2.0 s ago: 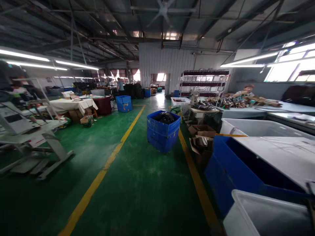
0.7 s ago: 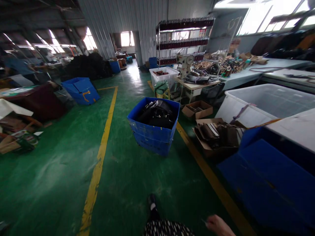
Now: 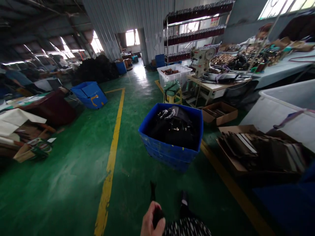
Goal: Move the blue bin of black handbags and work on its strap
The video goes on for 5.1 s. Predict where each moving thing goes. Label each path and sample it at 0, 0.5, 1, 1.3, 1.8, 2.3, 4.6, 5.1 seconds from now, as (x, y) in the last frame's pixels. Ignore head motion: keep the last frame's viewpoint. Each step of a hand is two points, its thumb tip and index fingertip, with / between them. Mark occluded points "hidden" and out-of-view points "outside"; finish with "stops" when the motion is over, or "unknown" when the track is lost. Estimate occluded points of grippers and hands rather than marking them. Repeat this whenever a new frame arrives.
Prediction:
blue bin of black handbags: (172, 134) (172, 134) (172, 134) (172, 134) (186, 138) (187, 148) (180, 147) (181, 146)
black strap: (156, 206) (133, 162) (122, 140) (127, 124) (132, 122) (138, 118) hidden hidden
small metal tool: hidden hidden (153, 129) (147, 124) hidden hidden hidden (153, 117)

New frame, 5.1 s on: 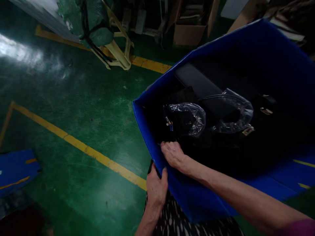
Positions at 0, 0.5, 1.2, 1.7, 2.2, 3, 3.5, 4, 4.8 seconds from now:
blue bin of black handbags: (226, 125) (221, 123) (216, 123) (215, 122) (226, 121) (222, 128) stops
black strap: hidden hidden hidden hidden hidden (149, 170) (135, 164) (138, 158) (141, 161)
small metal tool: (160, 144) (159, 143) (157, 142) hidden hidden (165, 161) hidden hidden (142, 176)
left hand: (163, 166)/(161, 161) (153, 153)/(155, 152) (152, 153)/(154, 153) (152, 152)/(154, 151) (153, 153)/(155, 151) (145, 167)/(149, 165) (144, 161)/(146, 156) (150, 148)/(152, 145) (141, 161)/(143, 157)
right hand: (165, 151)/(162, 151) (164, 145)/(164, 147) (163, 143)/(162, 143) (158, 144)/(159, 146) (165, 147)/(165, 149) (167, 164)/(168, 167) (160, 145)/(163, 141) (155, 144)/(161, 142) (140, 178)/(143, 175)

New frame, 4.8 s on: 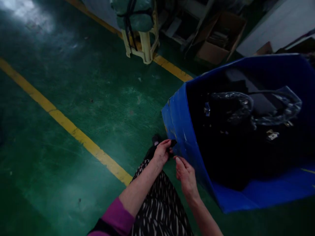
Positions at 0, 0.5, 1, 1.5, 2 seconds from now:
black strap: (170, 144) (162, 138) (161, 129) (161, 129) (164, 125)
small metal tool: (176, 157) (176, 150) (177, 137) (176, 137) (176, 135)
right hand: (177, 157)/(174, 158) (175, 151)/(173, 150) (174, 139)/(172, 140) (176, 138)/(173, 139) (177, 136)/(173, 136)

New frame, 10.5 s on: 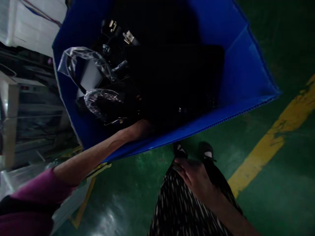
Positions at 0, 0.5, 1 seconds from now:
black strap: hidden (150, 169) (141, 163)

